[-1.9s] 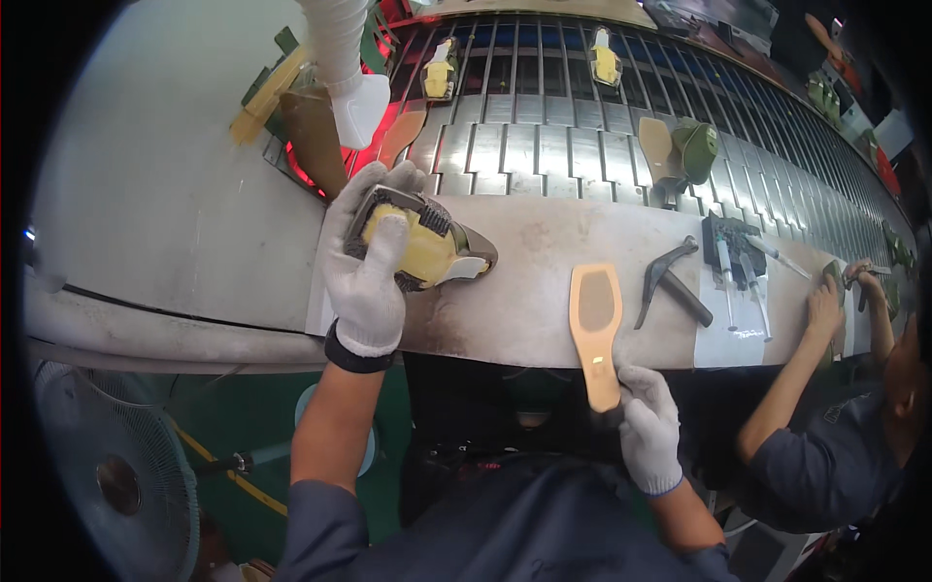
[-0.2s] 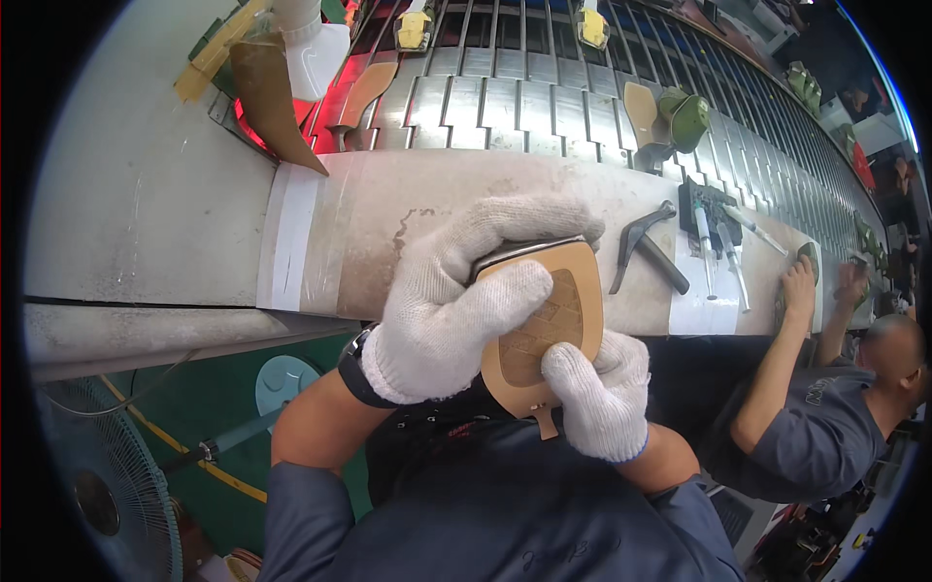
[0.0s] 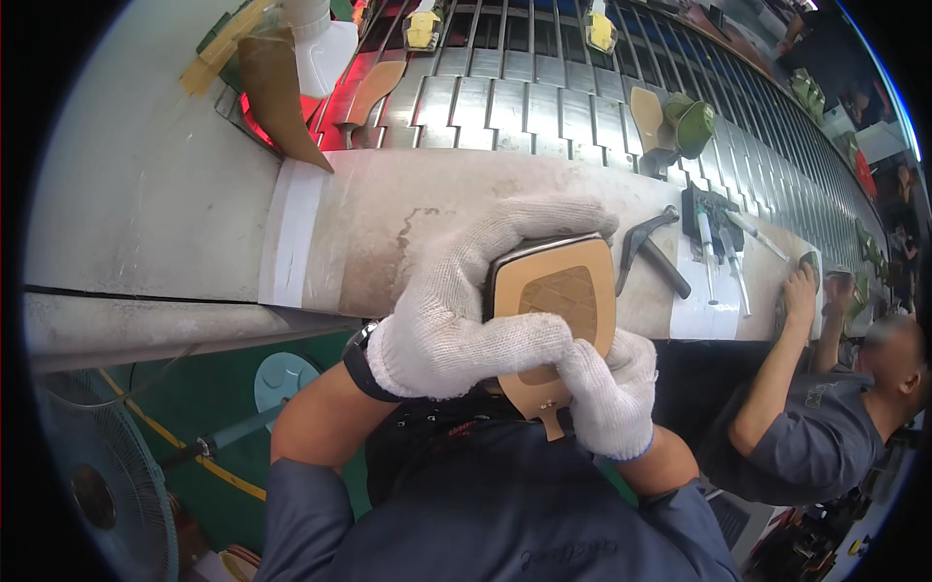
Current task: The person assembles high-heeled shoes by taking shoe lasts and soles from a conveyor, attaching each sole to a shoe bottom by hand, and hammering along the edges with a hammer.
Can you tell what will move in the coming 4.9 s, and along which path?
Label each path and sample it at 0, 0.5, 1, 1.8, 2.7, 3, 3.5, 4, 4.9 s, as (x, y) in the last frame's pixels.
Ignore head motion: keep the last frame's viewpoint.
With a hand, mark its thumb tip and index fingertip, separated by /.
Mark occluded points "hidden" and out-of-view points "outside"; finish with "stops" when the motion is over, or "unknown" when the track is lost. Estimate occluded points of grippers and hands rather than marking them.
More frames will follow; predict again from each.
green and silver shoe on a last: (502, 265) (504, 275) (521, 277) (473, 285) (414, 270) (422, 273) (457, 261) (412, 267) (400, 262)
tan sole with heel: (553, 317) (564, 295) (584, 253) (464, 351) (363, 291) (392, 316) (497, 238) (434, 298) (417, 287)
left hand: (561, 304)/(578, 208) (488, 152)/(584, 163) (535, 174)/(568, 130) (417, 288)/(423, 266) (380, 256)/(354, 213) (390, 234)/(391, 222) (372, 191)/(405, 178) (406, 156)/(454, 186) (396, 157)/(453, 192)
right hand: (557, 340)/(525, 336) (578, 291)/(544, 287) (597, 235)/(565, 231) (463, 386)/(478, 383) (403, 341)/(428, 358) (426, 330)/(450, 296) (569, 286)/(548, 266) (453, 251)/(432, 203) (444, 256)/(416, 210)

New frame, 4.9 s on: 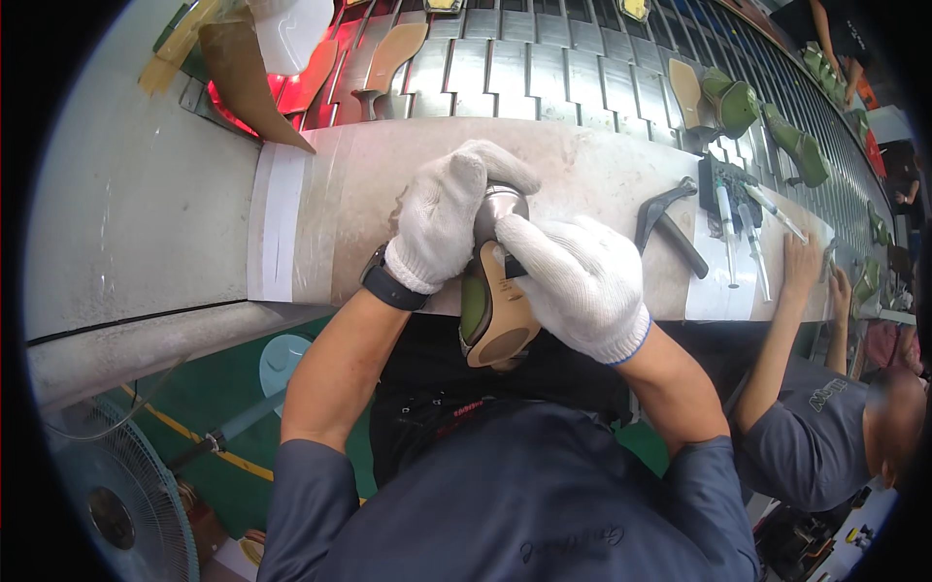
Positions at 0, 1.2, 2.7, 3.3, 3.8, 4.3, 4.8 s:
green and silver shoe on a last: (481, 276) (510, 264) (519, 264) (504, 245) (496, 243) (504, 225) (523, 220)
tan sole with heel: (505, 306) (547, 279) (551, 291) (508, 274) (490, 283) (517, 293) (551, 236)
left hand: (470, 146)/(526, 183) (555, 145)/(559, 144) (570, 188)/(555, 142) (494, 305)/(467, 233) (492, 304)/(473, 243) (523, 315)/(500, 235) (514, 251)/(507, 182)
right hand: (528, 264)/(505, 218) (536, 209)/(555, 182) (528, 237)/(549, 181) (532, 264)/(539, 203) (507, 279)/(519, 221) (524, 265)/(526, 199) (662, 229)/(663, 190)

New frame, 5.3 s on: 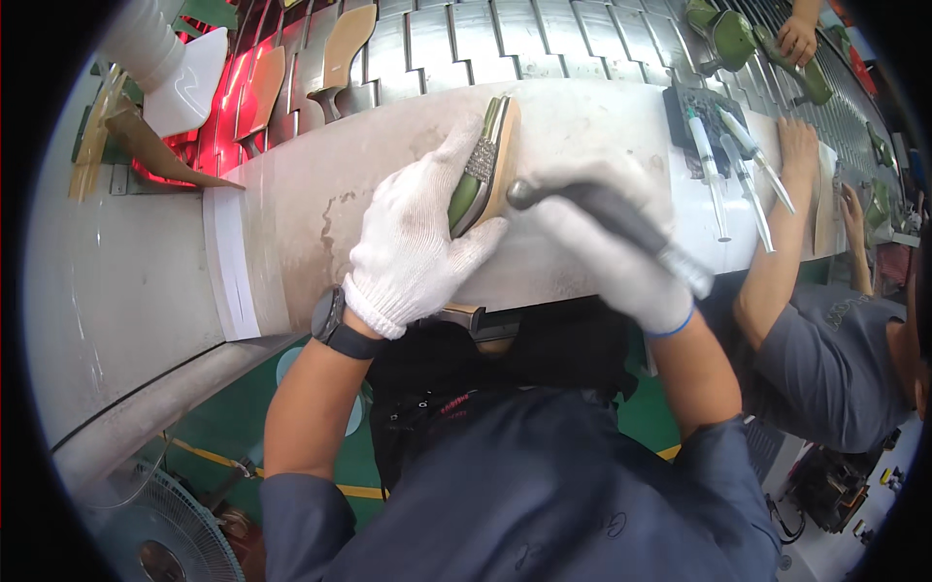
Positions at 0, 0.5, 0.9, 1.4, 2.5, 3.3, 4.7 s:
green and silver shoe on a last: (469, 192) (471, 199) (472, 198) (482, 197) (458, 207) (482, 179) (492, 292)
tan sole with heel: (498, 186) (500, 160) (500, 177) (507, 158) (482, 228) (502, 173) (514, 250)
black cobbler's hammer: (604, 215) (584, 182) (570, 87) (570, 220) (509, 326) (622, 191) (687, 432)
left hand: (486, 219)/(462, 117) (486, 219)/(472, 118) (482, 221)/(472, 119) (491, 217)/(478, 117) (468, 285)/(425, 170) (501, 208)/(469, 122) (539, 288)/(547, 179)
right hand: (545, 206)/(535, 176) (523, 187)/(509, 159) (537, 62)/(519, 71) (515, 221)/(508, 185) (471, 319)/(468, 280) (551, 174)/(539, 149) (583, 442)/(598, 294)

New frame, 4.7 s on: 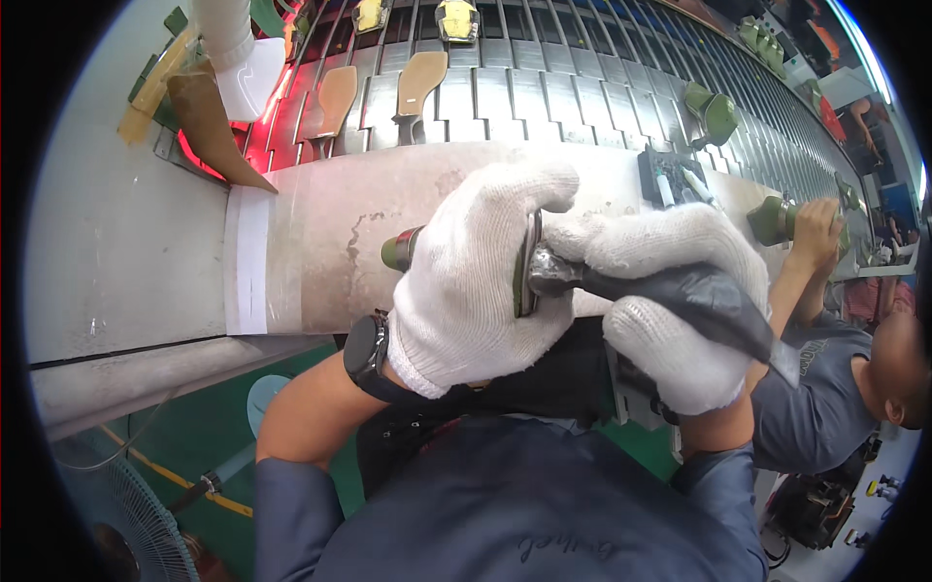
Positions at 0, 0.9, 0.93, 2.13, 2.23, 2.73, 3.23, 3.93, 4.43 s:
green and silver shoe on a last: (521, 269) (430, 246) (429, 246) (427, 250) (428, 251) (433, 257) (438, 258) (429, 247) (426, 245)
tan sole with heel: (539, 240) (478, 267) (479, 269) (474, 260) (475, 258) (472, 252) (486, 264) (475, 258) (471, 255)
black cobbler's hammer: (663, 294) (551, 353) (552, 352) (521, 328) (518, 307) (470, 194) (427, 161) (531, 260) (528, 242)
left hand: (549, 277)/(568, 189) (489, 310)/(461, 276) (487, 309)/(460, 276) (477, 312)/(467, 288) (477, 312)/(468, 289) (485, 318)/(477, 302) (496, 325)/(489, 311) (500, 312)/(473, 289) (498, 310)/(463, 277)
right hand: (600, 336)/(600, 241) (530, 344)/(523, 318) (532, 347)/(526, 322) (511, 362)/(500, 332) (519, 346)/(506, 311) (500, 244)/(495, 240) (473, 213)/(464, 206) (570, 290)/(567, 240) (523, 237)/(514, 241)

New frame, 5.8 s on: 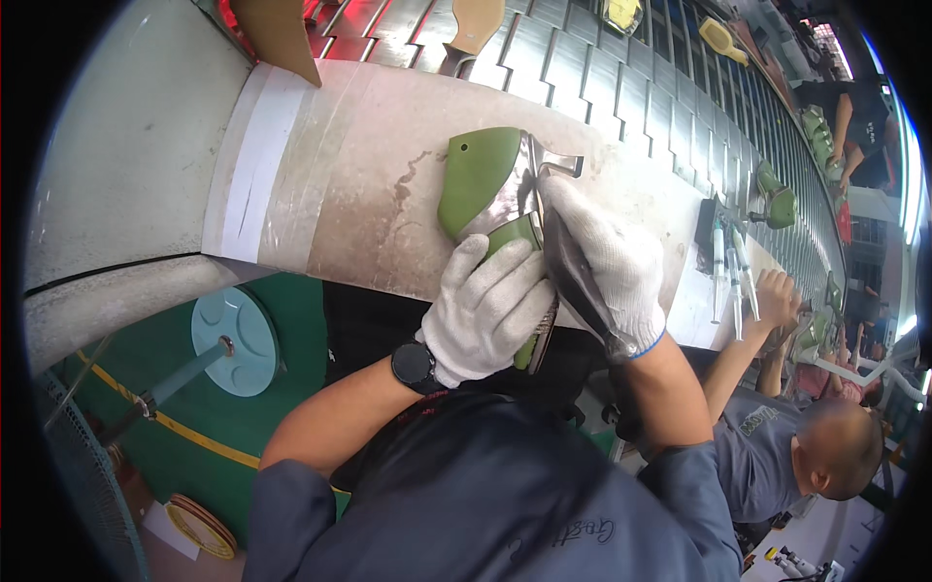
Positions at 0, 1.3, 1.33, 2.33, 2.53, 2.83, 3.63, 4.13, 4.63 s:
green and silver shoe on a last: (498, 215) (499, 216) (499, 216) (447, 188) (524, 297) (669, 128) (689, 108) stops
tan sole with heel: (545, 240) (545, 249) (544, 251) (446, 227) (489, 341) (624, 148) (669, 140) stops
black cobbler's hammer: (575, 276) (625, 209) (624, 205) (642, 244) stops
tan sole with heel: (473, 28) (473, 28) (473, 28) (473, 28) (473, 28) (473, 28) (511, 11) (650, 85) (657, 93)
left hand: (533, 302)/(548, 280) (529, 306)/(542, 280) (528, 306)/(543, 283) (361, 277)/(384, 222) (408, 327)/(427, 227) (454, 231)/(447, 183) (507, 60)/(486, 46) (574, 25)/outside outside
right hand: (560, 229)/(551, 181) (578, 188)/(562, 200) (577, 187)/(561, 200) (627, 260)/(615, 220) (635, 279)/(566, 254) (686, 156)/(670, 136) (591, 112)/(593, 93) (615, 117)/(603, 101) (602, 131)/(599, 119)

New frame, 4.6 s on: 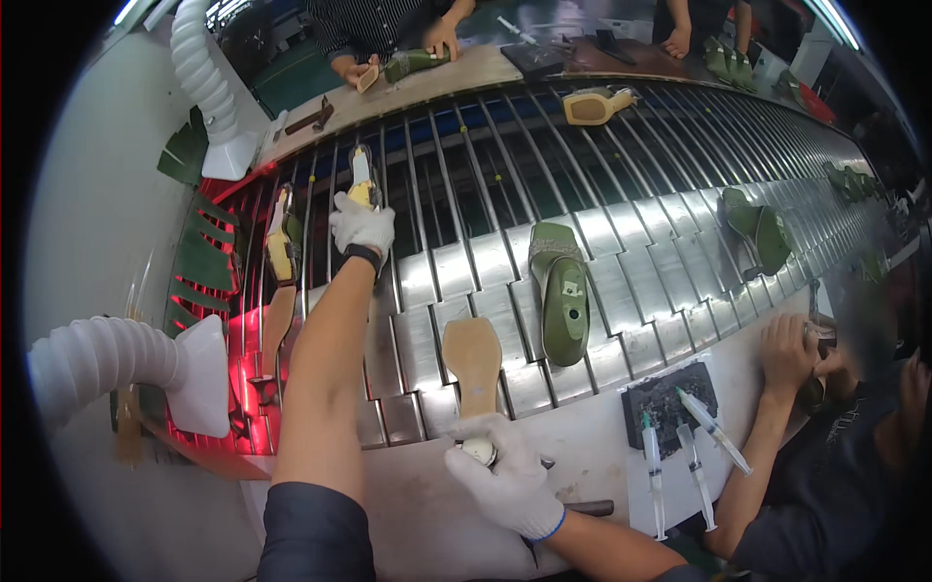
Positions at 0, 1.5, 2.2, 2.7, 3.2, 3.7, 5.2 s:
tan sole with heel: (473, 378) (491, 454) (473, 455) (460, 475) (529, 563) outside outside
green and silver shoe on a last: (363, 182) (357, 492) (319, 577) outside outside outside outside
left hand: (386, 210)/(342, 195) (349, 534)/(312, 515) (290, 570)/(257, 547) (272, 577)/(228, 530) (256, 573)/(221, 524) outside outside
right hand: (456, 445)/(459, 419) (473, 515)/(502, 475) (449, 522)/(459, 514) (469, 533)/(477, 517) outside/(521, 570) outside outside

